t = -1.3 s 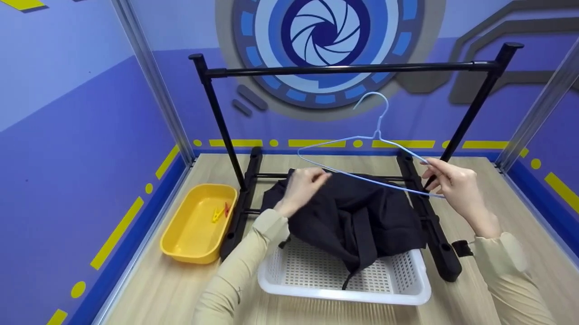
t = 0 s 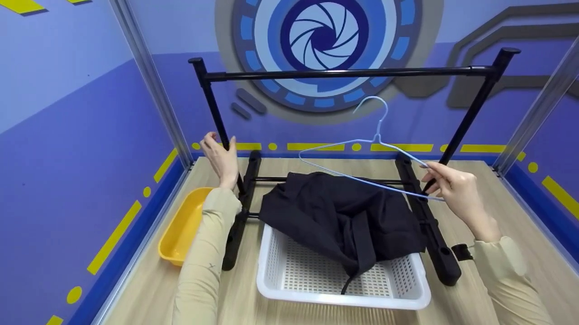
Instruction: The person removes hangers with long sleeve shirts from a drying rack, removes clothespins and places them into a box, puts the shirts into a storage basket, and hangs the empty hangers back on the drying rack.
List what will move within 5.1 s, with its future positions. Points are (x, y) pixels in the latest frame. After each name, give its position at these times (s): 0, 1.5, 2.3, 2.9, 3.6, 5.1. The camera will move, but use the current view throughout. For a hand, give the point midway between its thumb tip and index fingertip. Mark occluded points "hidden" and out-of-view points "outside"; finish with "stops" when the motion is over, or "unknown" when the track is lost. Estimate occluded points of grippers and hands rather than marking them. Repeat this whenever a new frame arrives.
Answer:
light blue wire hanger: (375, 155) (384, 137) (387, 116) (383, 118) (376, 126) (367, 134)
right hand: (428, 174) (434, 157) (433, 131) (427, 134) (420, 145) (421, 164)

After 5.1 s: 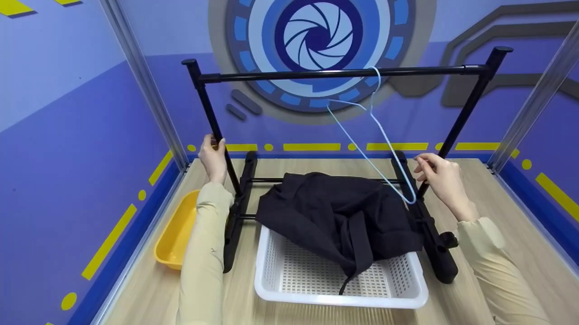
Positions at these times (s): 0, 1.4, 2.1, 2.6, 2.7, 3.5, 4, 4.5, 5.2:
left hand: (226, 142) (277, 172) (294, 183) (297, 194) (297, 197) (287, 193) (293, 183) (302, 183) (314, 212)
right hand: (417, 163) (391, 186) (379, 190) (373, 193) (373, 194) (380, 198) (383, 183) (372, 185) (362, 210)

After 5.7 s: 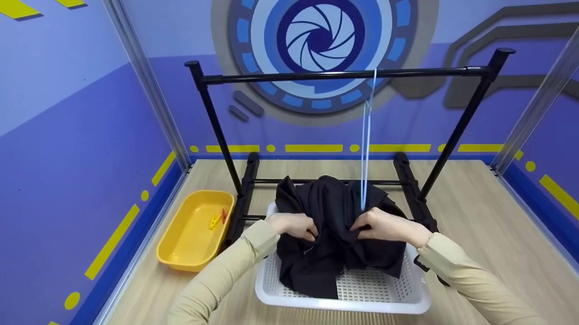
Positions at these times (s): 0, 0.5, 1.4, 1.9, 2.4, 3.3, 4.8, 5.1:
black long sleeve shirt: (337, 233) (336, 234) (337, 232) (336, 231) (337, 231) (336, 232) (334, 225) (332, 215)
left hand: (317, 242) (318, 241) (321, 227) (321, 190) (323, 181) (325, 192) (328, 177) (328, 169)
right hand: (356, 236) (354, 240) (352, 226) (351, 196) (347, 181) (342, 188) (342, 169) (340, 163)

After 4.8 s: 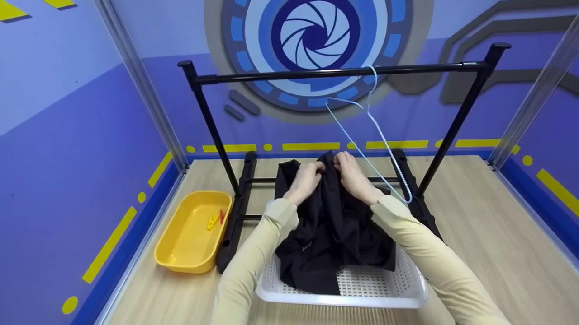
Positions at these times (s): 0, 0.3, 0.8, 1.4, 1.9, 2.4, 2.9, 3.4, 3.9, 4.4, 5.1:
black long sleeve shirt: (332, 224) (330, 213) (328, 212) (328, 219) (329, 226) (332, 237) stops
left hand: (325, 176) (325, 167) (325, 165) (327, 175) (329, 198) (333, 236) (339, 242) (332, 196) (331, 190) (331, 199) (323, 199)
right hand: (339, 168) (337, 161) (338, 157) (342, 169) (344, 192) (343, 229) (344, 237) (354, 201) (354, 194) (358, 200) (374, 202)

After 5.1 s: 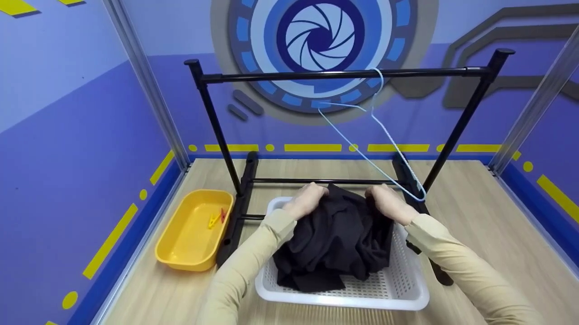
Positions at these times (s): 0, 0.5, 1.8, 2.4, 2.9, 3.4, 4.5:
black long sleeve shirt: (334, 237) (334, 235) (335, 249) (335, 249) (333, 247) stops
left hand: (325, 200) (326, 191) (329, 243) (331, 235) (320, 220) (310, 230) (304, 219)

